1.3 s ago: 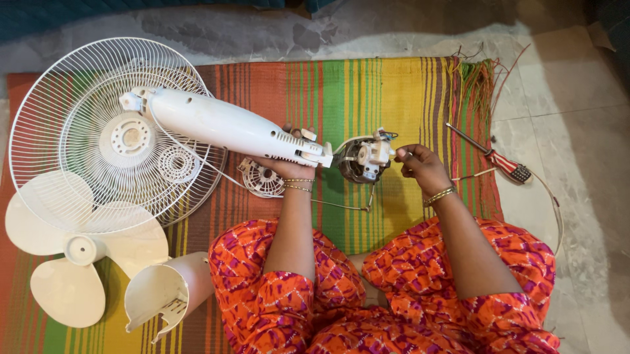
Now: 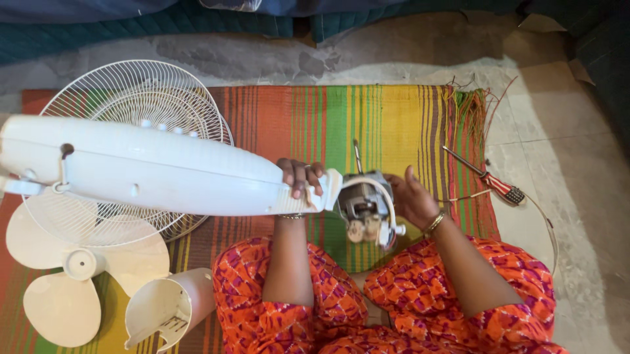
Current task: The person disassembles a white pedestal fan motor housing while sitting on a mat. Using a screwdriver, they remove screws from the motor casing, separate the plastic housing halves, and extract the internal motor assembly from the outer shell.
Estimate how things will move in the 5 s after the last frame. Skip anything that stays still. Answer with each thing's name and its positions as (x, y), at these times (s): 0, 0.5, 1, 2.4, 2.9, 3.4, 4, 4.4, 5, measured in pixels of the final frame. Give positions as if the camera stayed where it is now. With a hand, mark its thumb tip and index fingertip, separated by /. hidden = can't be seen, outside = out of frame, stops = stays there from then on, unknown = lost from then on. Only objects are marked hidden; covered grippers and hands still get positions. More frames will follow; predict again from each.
white fan column with attached motor: (202, 177) (209, 166) (226, 151) (289, 124) (290, 114) (303, 109) (377, 86) (425, 70) (521, 39)
white cup-shaped plastic motor cover: (169, 308) (169, 308) (169, 308) (169, 308) (169, 308) (169, 308) (169, 308) (152, 304) (108, 310)
left hand: (278, 175)/(290, 183) (286, 169)/(301, 180) (286, 164)/(302, 169) (285, 145)/(314, 129) (308, 143)/(323, 131) (344, 146)/(327, 125) (208, 251)/(163, 248) (140, 339)/(137, 330) (129, 340)/(114, 310)
right hand: (411, 168)/(376, 180) (386, 180)/(361, 189) (384, 178)/(365, 191) (380, 184)/(405, 147) (374, 196)/(392, 152) (398, 169)/(394, 157) (436, 167)/(424, 158) (458, 173)/(439, 154) (453, 169)/(436, 148)

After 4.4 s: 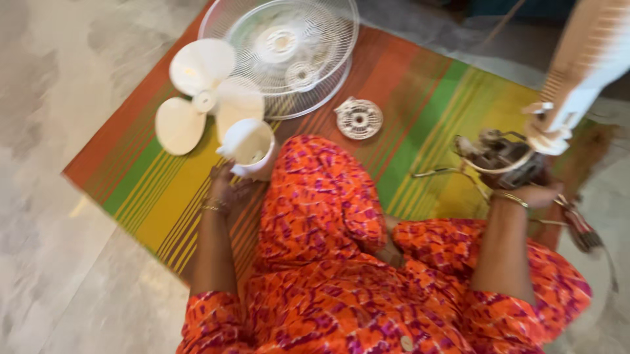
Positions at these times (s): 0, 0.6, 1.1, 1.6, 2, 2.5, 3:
white fan column with attached motor: (586, 59) outside outside outside outside outside outside
white cup-shaped plastic motor cover: (249, 148) (244, 104) (423, 120) (447, 139) (455, 119) (457, 139) (465, 138)
left hand: (234, 160)/(230, 162) (244, 134)/(242, 114) (417, 141)/(407, 126) (435, 163)/(412, 140) (434, 125)/(429, 104) (455, 105)/(452, 84) (458, 169)/(451, 113)
right hand: (562, 180)/(551, 154) (561, 165)/(552, 141) (615, 160)/(601, 133) (568, 139)/(563, 119) (563, 134)/(552, 119) (568, 136)/(565, 120) (573, 139)/(555, 125)

